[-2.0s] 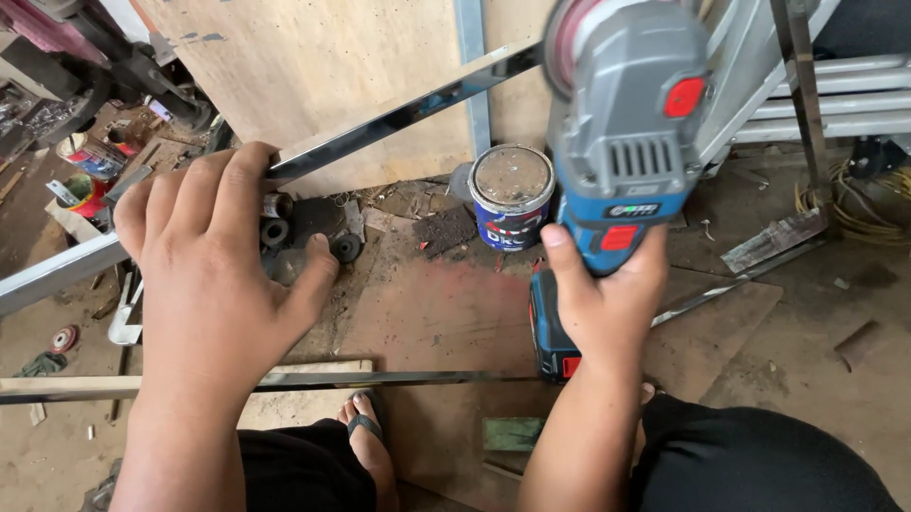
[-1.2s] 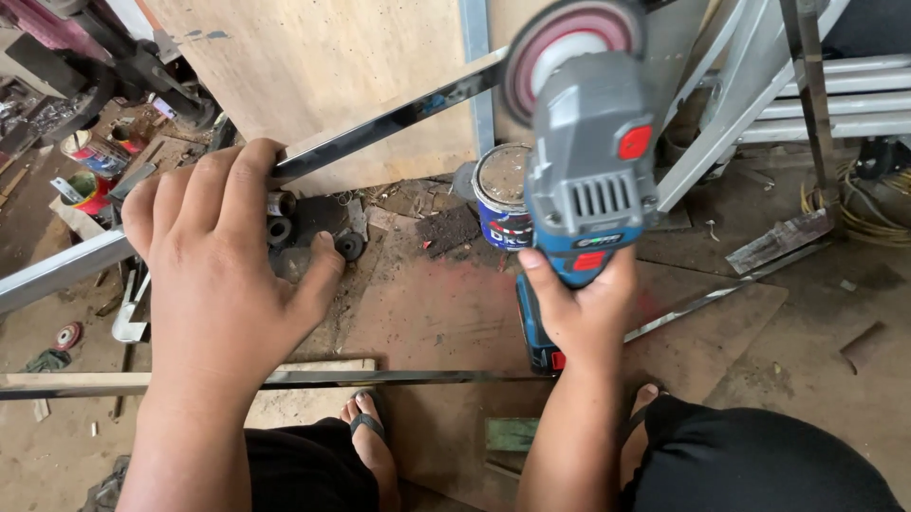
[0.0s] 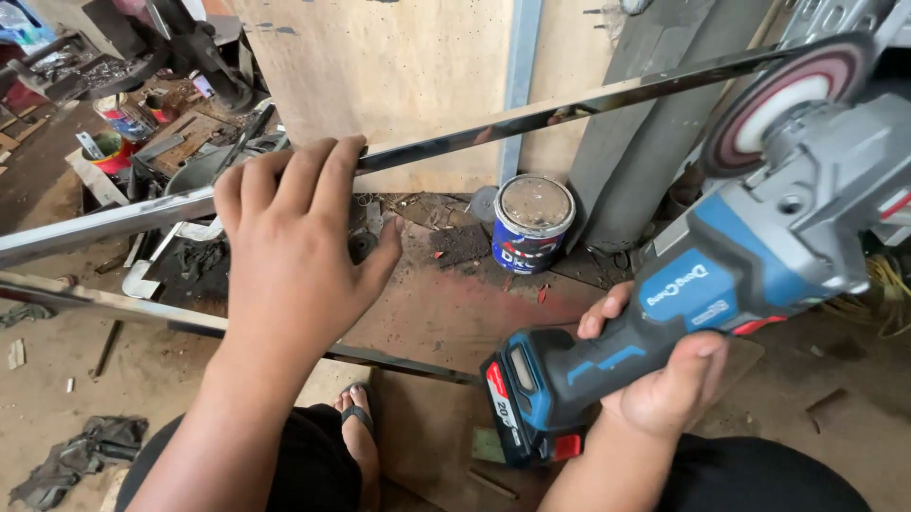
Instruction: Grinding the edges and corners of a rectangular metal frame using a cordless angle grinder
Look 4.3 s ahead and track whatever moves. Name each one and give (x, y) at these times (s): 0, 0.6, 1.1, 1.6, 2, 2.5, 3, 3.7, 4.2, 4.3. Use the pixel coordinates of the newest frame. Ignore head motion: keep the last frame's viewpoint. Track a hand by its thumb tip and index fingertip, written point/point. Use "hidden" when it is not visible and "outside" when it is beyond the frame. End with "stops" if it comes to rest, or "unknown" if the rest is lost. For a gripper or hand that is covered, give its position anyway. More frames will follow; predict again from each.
blue and gray cordless angle grinder: (712, 263) (614, 272) (592, 268) (560, 269) (580, 267) (558, 270) (546, 272) (562, 269) (590, 260) (605, 257)
rectangular metal tube frame: (441, 144) (420, 158) stops
right hand: (702, 339)/(675, 273) (616, 338)/(573, 281) (597, 329)/(559, 279) (567, 338)/(535, 282) (582, 326)/(546, 289) (562, 335)/(529, 287) (547, 336)/(530, 279) (561, 335)/(531, 290) (595, 319)/(550, 267) (608, 319)/(557, 277)

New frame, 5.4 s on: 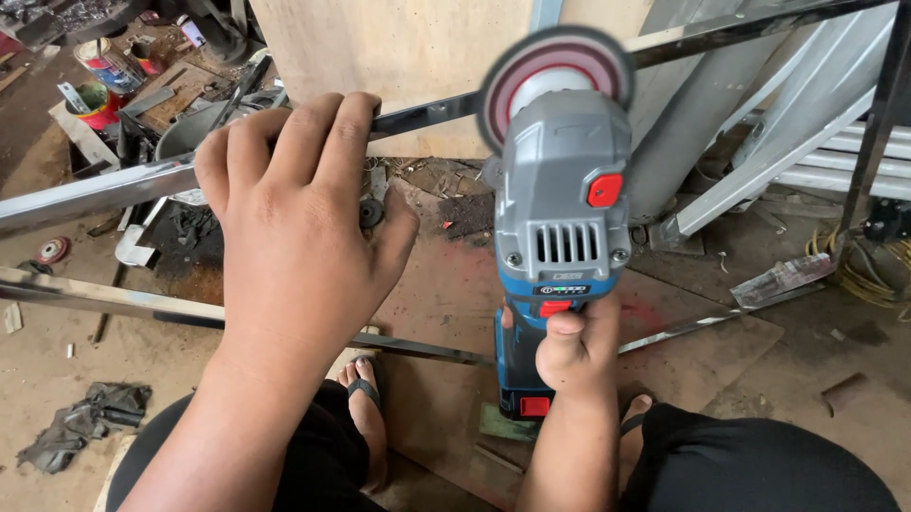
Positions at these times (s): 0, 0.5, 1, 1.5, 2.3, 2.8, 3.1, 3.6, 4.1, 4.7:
blue and gray cordless angle grinder: (559, 253) (572, 249) (579, 249) (544, 253) (554, 248) (579, 244) (588, 244) (539, 253) (569, 248) (609, 243)
right hand: (565, 328)/(546, 260) (569, 315)/(553, 261) (578, 317)/(549, 255) (546, 326)/(532, 261) (556, 320)/(541, 262) (578, 313)/(551, 257) (588, 314)/(561, 254) (548, 326)/(530, 273) (573, 322)/(553, 253) (606, 308)/(578, 256)

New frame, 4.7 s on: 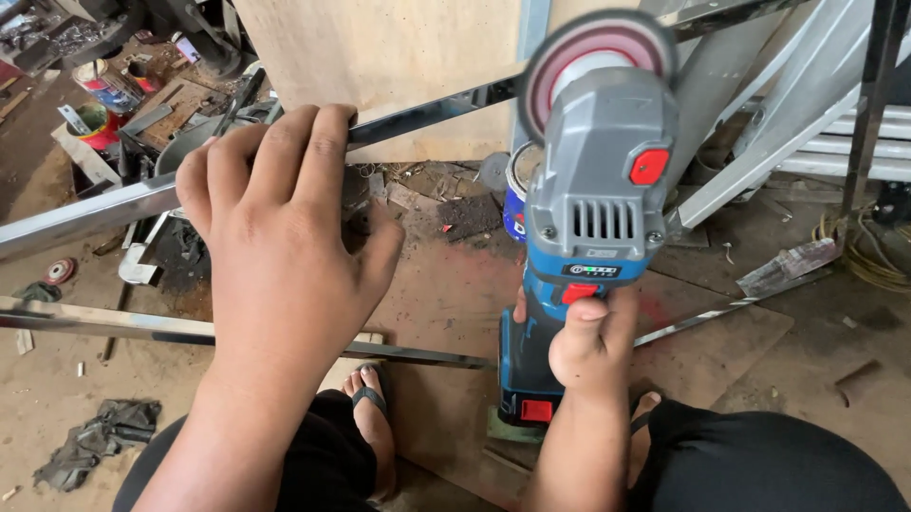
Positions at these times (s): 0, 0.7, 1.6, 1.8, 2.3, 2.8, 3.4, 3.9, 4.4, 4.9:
blue and gray cordless angle grinder: (592, 238) (567, 242) (528, 252) (564, 239) (580, 236) (613, 226) (590, 240) (630, 232) (613, 231) (622, 225)
right hand: (589, 304)/(563, 252) (571, 317)/(538, 261) (541, 326)/(519, 273) (574, 313)/(546, 253) (587, 309)/(558, 250) (618, 293)/(581, 244) (600, 317)/(576, 250) (646, 300)/(576, 242) (616, 295)/(591, 231) (637, 291)/(576, 236)

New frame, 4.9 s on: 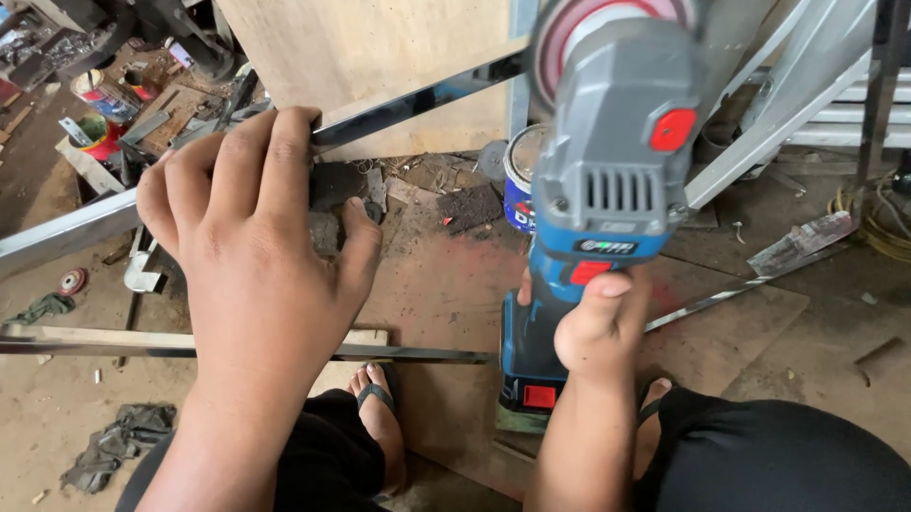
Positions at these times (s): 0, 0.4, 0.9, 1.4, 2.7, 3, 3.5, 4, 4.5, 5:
blue and gray cordless angle grinder: (605, 213) (557, 229) (536, 233) (537, 232) (697, 171) (676, 172) (661, 180) (649, 188) (637, 192) (606, 206)
rectangular metal tube frame: (377, 117) (376, 113) (376, 113) (379, 110) (456, 80) (448, 82) (445, 79) (448, 80) (441, 84) (433, 92)
left hand: (345, 209)/(303, 106) (344, 204)/(301, 106) (343, 206)/(300, 105) (345, 208)/(303, 104) (319, 206)/(279, 128) (316, 202)/(272, 125) (313, 198)/(272, 122) (314, 198)/(273, 126) (316, 204)/(279, 121) (324, 205)/(287, 120)
right hand: (621, 282)/(562, 227) (580, 294)/(545, 244) (561, 303)/(522, 250) (561, 301)/(527, 245) (718, 230)/(652, 192) (699, 233)/(656, 184) (686, 246)/(640, 197) (672, 250)/(635, 196) (667, 256)/(618, 208) (640, 274)/(602, 222)

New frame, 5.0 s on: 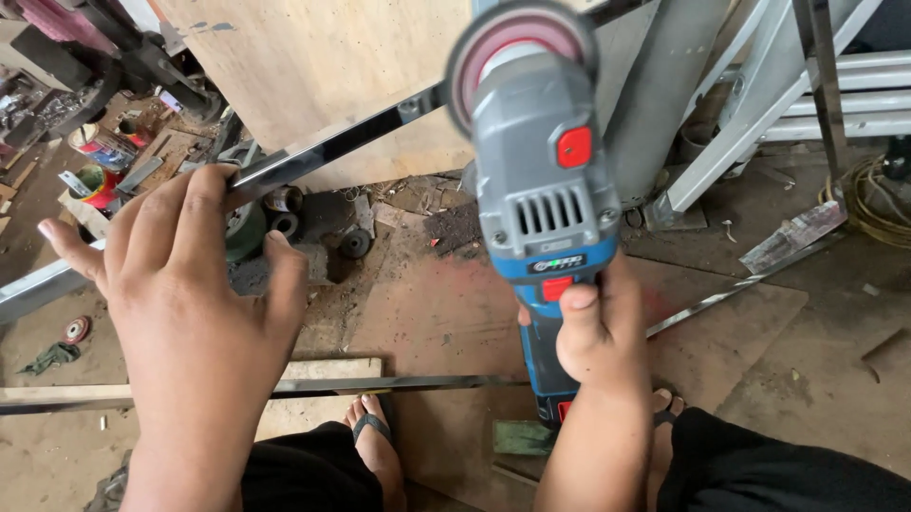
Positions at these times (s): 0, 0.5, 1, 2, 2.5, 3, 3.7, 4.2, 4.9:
blue and gray cordless angle grinder: (547, 228) (566, 219) (512, 284) (524, 291) (558, 275) (519, 273) (518, 271) (494, 275) (471, 282)
rectangular metal tube frame: (370, 128) (360, 130) (311, 175) (257, 205) (271, 203) (278, 201) (282, 195) (292, 190) (282, 195)
left hand: (269, 247)/(222, 170) (269, 245)/(215, 173) (269, 252)/(233, 171) (238, 277)/(154, 216) (250, 274)/(172, 211) (244, 288)/(137, 213) (241, 282)/(158, 224) (250, 282)/(160, 220) (251, 272)/(177, 214)
right hand: (579, 297)/(550, 242) (588, 282)/(555, 238) (545, 365)/(495, 274) (545, 367)/(501, 266) (572, 345)/(526, 276) (532, 342)/(514, 278) (523, 335)/(499, 296) (504, 342)/(487, 288) (485, 343)/(458, 306)

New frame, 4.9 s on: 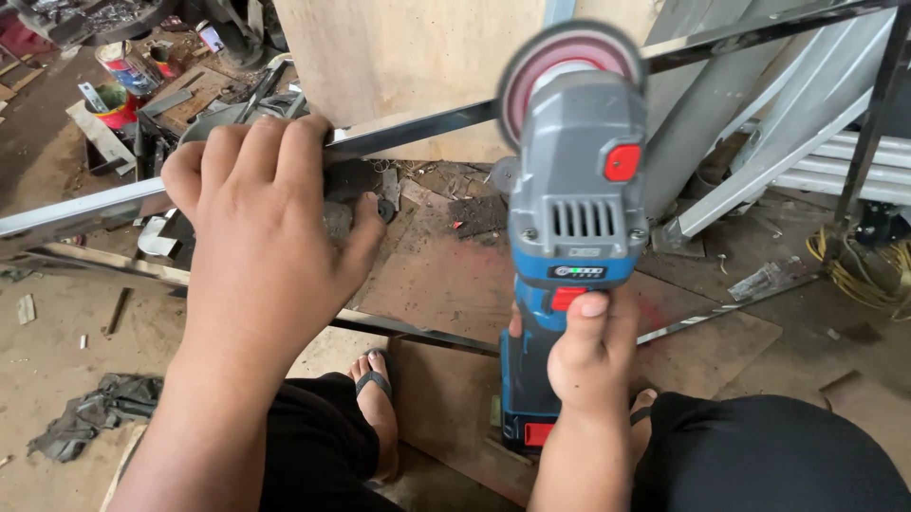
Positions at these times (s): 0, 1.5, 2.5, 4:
blue and gray cordless angle grinder: (576, 242) (562, 248) (603, 240) (546, 247)
right hand: (595, 295)/(547, 266) (580, 310)/(547, 269) (609, 293)/(568, 252) (554, 304)/(523, 271)

